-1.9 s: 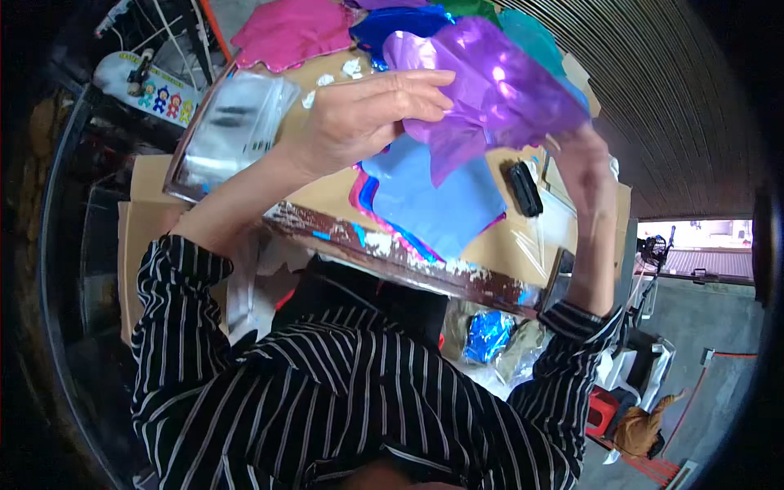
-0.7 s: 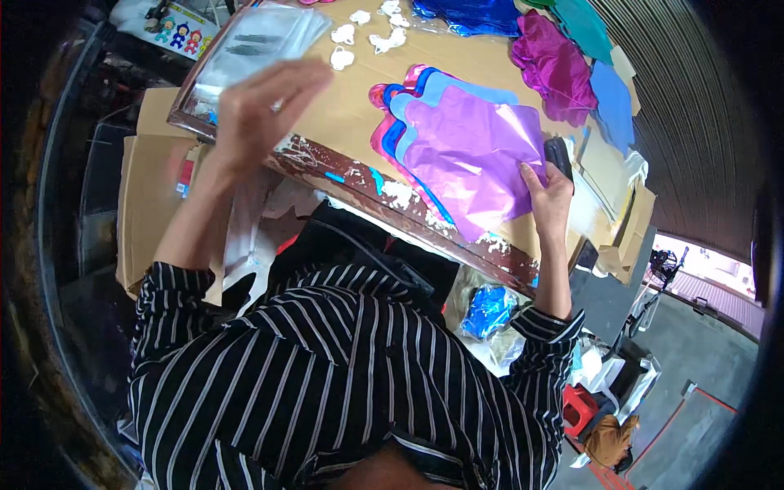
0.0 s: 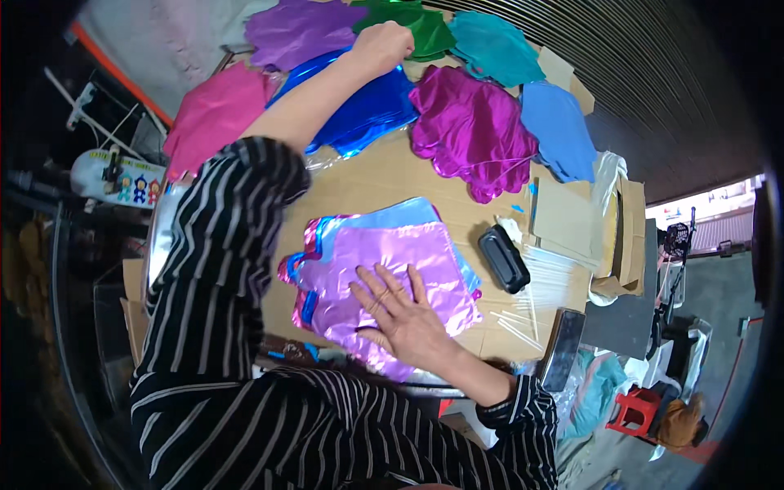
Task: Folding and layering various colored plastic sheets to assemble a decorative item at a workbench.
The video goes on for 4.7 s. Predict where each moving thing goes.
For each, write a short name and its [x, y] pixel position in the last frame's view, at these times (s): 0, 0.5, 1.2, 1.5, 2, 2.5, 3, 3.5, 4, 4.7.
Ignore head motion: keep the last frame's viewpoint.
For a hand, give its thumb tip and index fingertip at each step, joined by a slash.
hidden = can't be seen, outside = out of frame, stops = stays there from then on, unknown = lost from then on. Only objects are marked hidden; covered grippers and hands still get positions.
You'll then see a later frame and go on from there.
green foil sheet: [416, 27] [403, 28] [433, 34] [414, 30] [420, 55] [429, 104] [445, 219] [443, 284] [440, 277] [423, 285]
left hand: [411, 53]/[409, 48] [418, 45]/[419, 43] [416, 36]/[397, 30] [398, 23]/[390, 22] outside outside [387, 285]/[408, 278] [338, 360]/[338, 341] [352, 348]/[351, 319] [344, 353]/[347, 332]
right hand: [360, 336]/[354, 285] [359, 343]/[352, 289] [432, 66]/[431, 45] [412, 53]/[413, 35] [395, 55]/[395, 43] [419, 29]/[412, 30] [562, 206]/[526, 199] [499, 306]/[496, 315] [490, 310]/[490, 315] [476, 326]/[492, 311]

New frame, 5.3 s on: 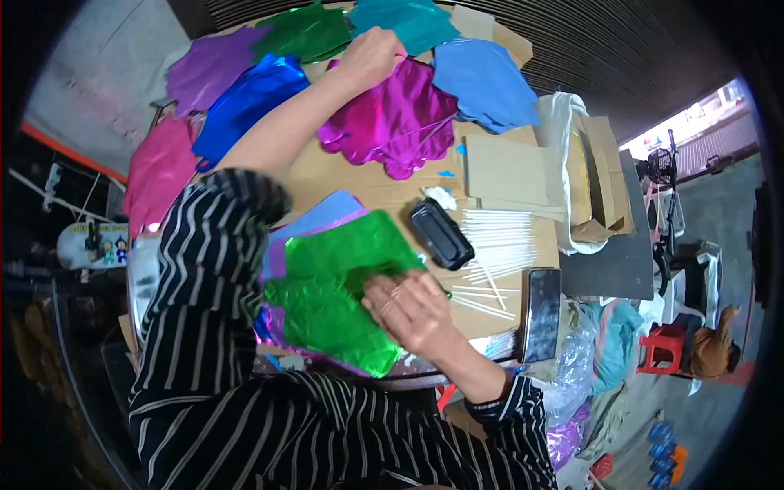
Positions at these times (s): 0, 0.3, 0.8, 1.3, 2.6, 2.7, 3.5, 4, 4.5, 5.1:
teal foil sheet: [404, 21] [404, 21] [420, 35] [393, 45] hidden hidden [393, 240] [403, 329] [394, 269] [390, 261]
left hand: [398, 61]/[394, 56] [422, 49]/[415, 45] [415, 37]/[405, 43] [404, 23]/[399, 22] unknown
right hand: [369, 299]/[370, 282] [367, 320]/[369, 302] [481, 260]/[471, 245] [409, 55]/[401, 31] [378, 57]/[392, 45] [386, 53]/[401, 44] [489, 252]/[482, 231] [490, 308]/[488, 301] [462, 263]/[458, 262] [462, 259]/[458, 254]

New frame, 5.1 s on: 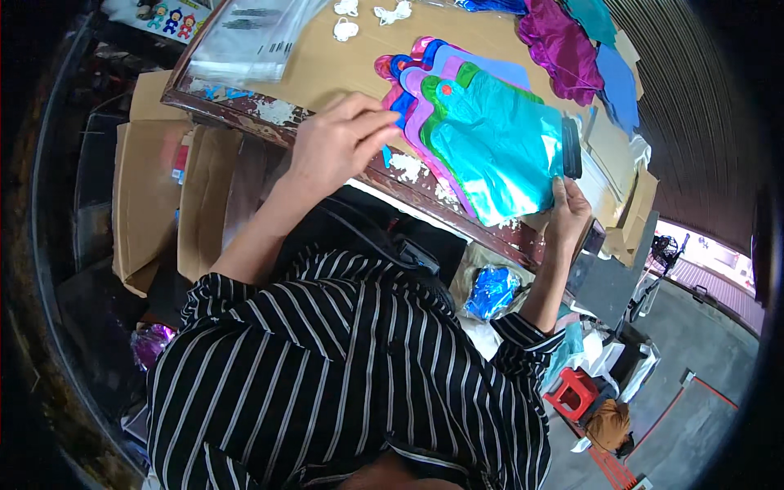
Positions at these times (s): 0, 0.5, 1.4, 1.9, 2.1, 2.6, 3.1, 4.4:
purple foil sheet: [418, 116] [418, 116] [418, 116] [554, 167] [551, 161] [509, 196] [508, 191] [510, 185]
green foil sheet: [432, 104] [432, 104] [432, 104] [401, 101] [395, 105] [420, 149] [402, 142] [418, 131]
teal foil sheet: [500, 145] [503, 147] [480, 138] [465, 128] [465, 126] [463, 116] [454, 115] [466, 104]
stack of blue and pink foil sheets: [402, 92] [402, 92] [386, 90] [484, 53] [482, 51] hidden hidden hidden
left hand: [390, 129]/[392, 112] [422, 161]/[422, 131] [389, 82]/[414, 49] [380, 75]/[408, 44] [379, 76]/[406, 43] [384, 78]/[420, 42] [387, 66]/[392, 47] [386, 67]/[419, 37]
right hand: [556, 179]/[552, 175] [554, 176]/[555, 177] [538, 179]/[546, 174] [520, 170]/[547, 143] [514, 173]/[543, 130] [528, 162]/[539, 133] [520, 164]/[522, 148] [537, 150]/[536, 126]

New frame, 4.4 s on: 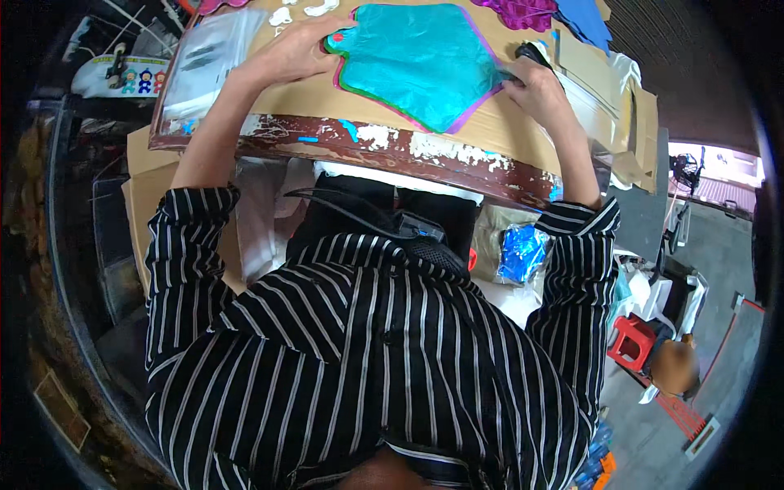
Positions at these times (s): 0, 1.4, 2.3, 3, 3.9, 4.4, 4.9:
green foil sheet: [374, 98] [357, 92] hidden hidden hidden hidden hidden
left hand: [335, 56]/[354, 19] [328, 71]/[333, 59] [364, 92]/[363, 81] [390, 108]/[386, 98] [382, 108]/[377, 101] [339, 109]/[337, 102] [337, 108]/[337, 102]
right hand: [509, 87]/[499, 64] [495, 90]/[485, 71] [496, 60]/[484, 40] [490, 47]/[479, 36] [521, 69]/[527, 37] [524, 68]/[546, 49] [534, 53]/[559, 45]

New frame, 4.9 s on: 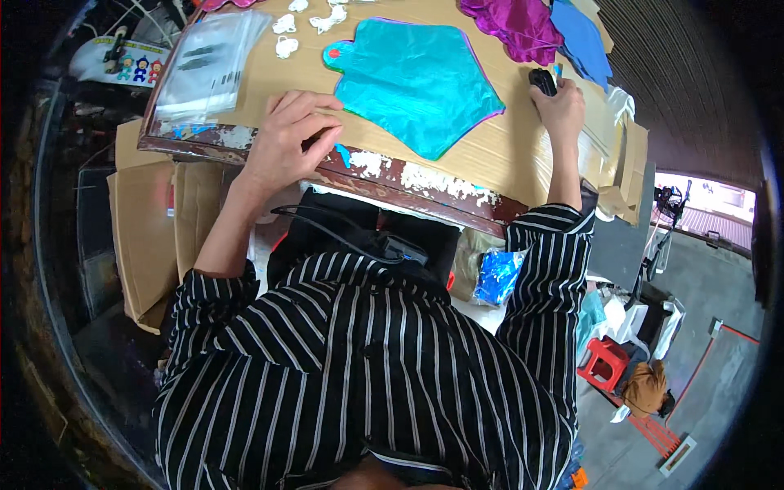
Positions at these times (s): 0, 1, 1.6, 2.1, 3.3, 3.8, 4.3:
left hand: [331, 131]/[331, 125] [330, 87]/[333, 75] [341, 91]/[339, 82] [360, 99]/[338, 86] [370, 113]/[344, 79] [345, 45]/[348, 40] [343, 41]/[347, 36]
right hand: [534, 86]/[560, 80] [492, 87]/[498, 83] [507, 88]/[509, 86] [506, 93]/[494, 79] [493, 73]/[488, 67] [506, 115]/[507, 77] [487, 116]/[490, 71]

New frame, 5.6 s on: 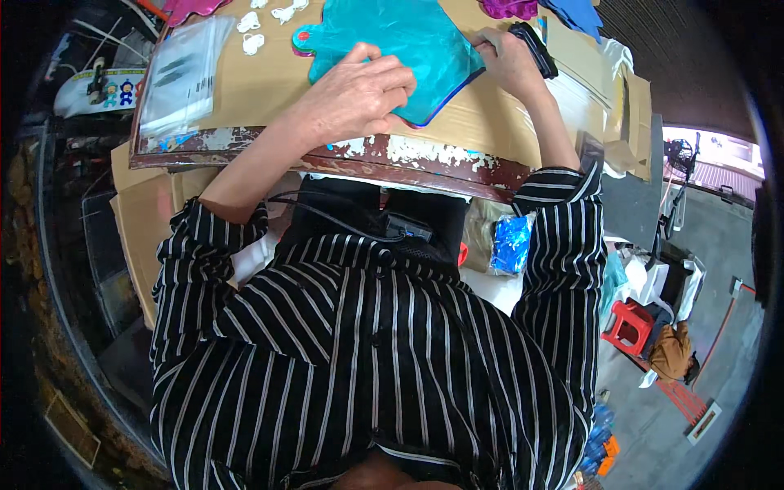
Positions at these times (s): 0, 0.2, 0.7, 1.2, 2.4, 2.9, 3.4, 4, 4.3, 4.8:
left hand: [392, 115]/[388, 108] [387, 120]/[383, 111] [300, 55]/[298, 52] [303, 67]/[307, 67] [301, 75]/[305, 65] [336, 97]/[341, 80] [346, 97]/[346, 86] [347, 87]/[347, 78] [308, 25]/[318, 16] [310, 26]/[323, 16]

